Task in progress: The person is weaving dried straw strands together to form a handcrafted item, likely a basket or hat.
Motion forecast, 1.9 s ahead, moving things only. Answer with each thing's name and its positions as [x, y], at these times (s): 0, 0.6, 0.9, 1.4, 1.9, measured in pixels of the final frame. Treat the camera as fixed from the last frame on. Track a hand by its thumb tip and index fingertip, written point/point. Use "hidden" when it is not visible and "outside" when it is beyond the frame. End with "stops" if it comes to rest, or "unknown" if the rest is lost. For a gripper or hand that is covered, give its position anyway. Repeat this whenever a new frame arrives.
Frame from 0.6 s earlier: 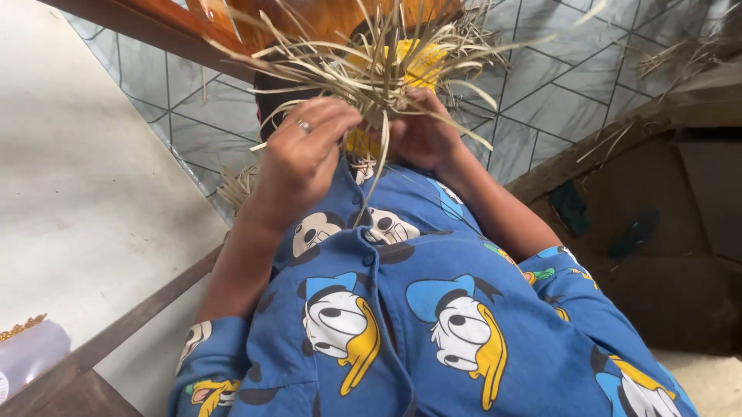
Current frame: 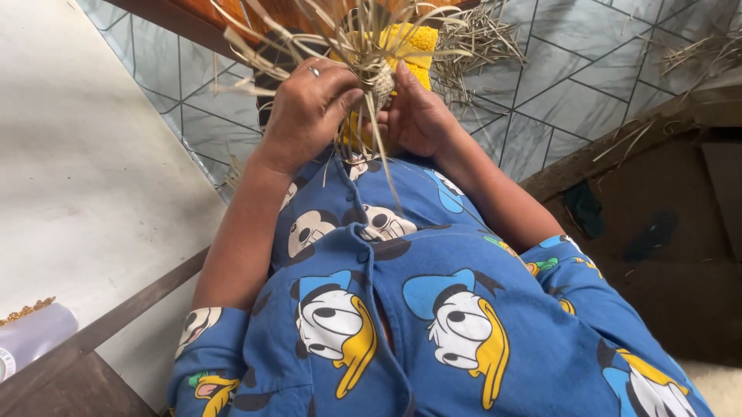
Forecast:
small woven straw piece with loose strands: [376, 81] [381, 92] [377, 103] [384, 101] [379, 92]
left hand: [360, 90]/[360, 84] [359, 106]/[361, 110] [357, 110]/[373, 99] [365, 114]/[356, 82] [365, 113]/[345, 85]
right hand: [399, 68]/[370, 76] [390, 107]/[387, 93] [381, 125]/[386, 92] [385, 116]/[376, 92] [385, 106]/[376, 89]

